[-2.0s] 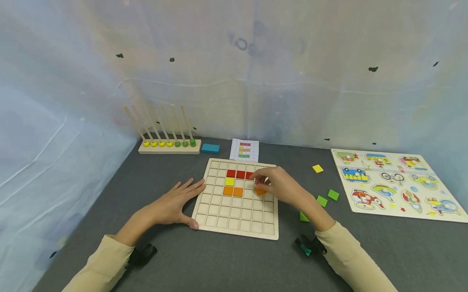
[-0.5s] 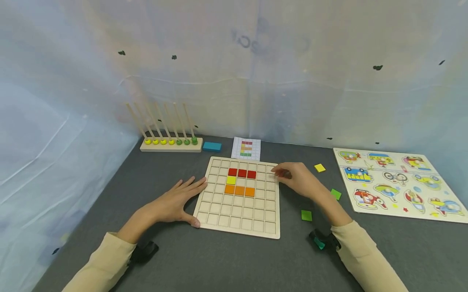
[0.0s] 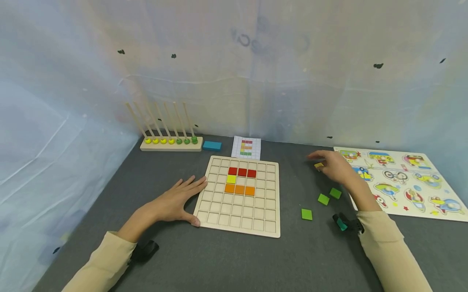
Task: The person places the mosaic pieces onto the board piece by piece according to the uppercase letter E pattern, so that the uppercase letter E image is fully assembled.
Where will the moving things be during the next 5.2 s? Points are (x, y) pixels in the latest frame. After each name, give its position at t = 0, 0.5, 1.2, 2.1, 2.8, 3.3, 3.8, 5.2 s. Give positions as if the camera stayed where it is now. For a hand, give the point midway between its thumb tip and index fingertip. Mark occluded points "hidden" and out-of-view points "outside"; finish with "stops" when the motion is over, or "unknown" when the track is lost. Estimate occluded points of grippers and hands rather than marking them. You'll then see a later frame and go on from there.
yellow square tile: (319, 165) (318, 170) (312, 177) (289, 180) (261, 182) (244, 187) (230, 193) (228, 197)
right hand: (310, 164) (313, 171) (307, 176) (284, 175) (254, 178) (236, 184) (223, 191) (244, 194)

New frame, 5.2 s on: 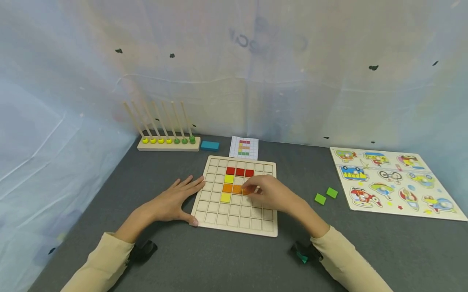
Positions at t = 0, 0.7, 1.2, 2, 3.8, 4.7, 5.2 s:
green square tile: (304, 213) (304, 213) (304, 213) (293, 208) (223, 208) stops
right hand: (242, 194) (293, 208) (297, 213) (288, 206) (215, 203) (229, 198) (283, 183)

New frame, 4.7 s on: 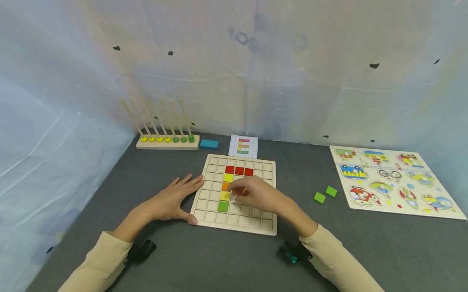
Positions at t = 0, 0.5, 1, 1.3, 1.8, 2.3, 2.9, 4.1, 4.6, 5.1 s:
green square tile: (331, 191) (331, 191) (331, 191) (331, 190) (329, 191) (314, 186) (284, 189) (236, 206) stops
right hand: (228, 197) (282, 182) (324, 188) (327, 190) (325, 188) (309, 183) (278, 186) (228, 203) stops

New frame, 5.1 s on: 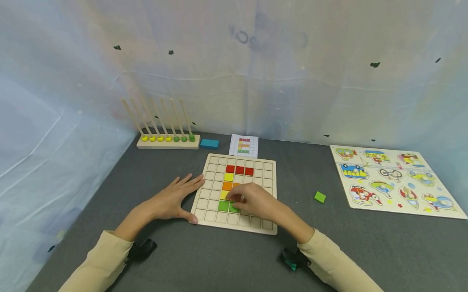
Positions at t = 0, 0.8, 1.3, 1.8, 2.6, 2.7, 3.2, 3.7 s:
green square tile: (320, 197) (320, 197) (320, 197) (319, 197) (292, 196) (287, 196) (264, 202) hidden
right hand: (226, 204) (258, 195) (311, 191) (311, 194) (287, 192) (281, 193) (257, 199) unknown

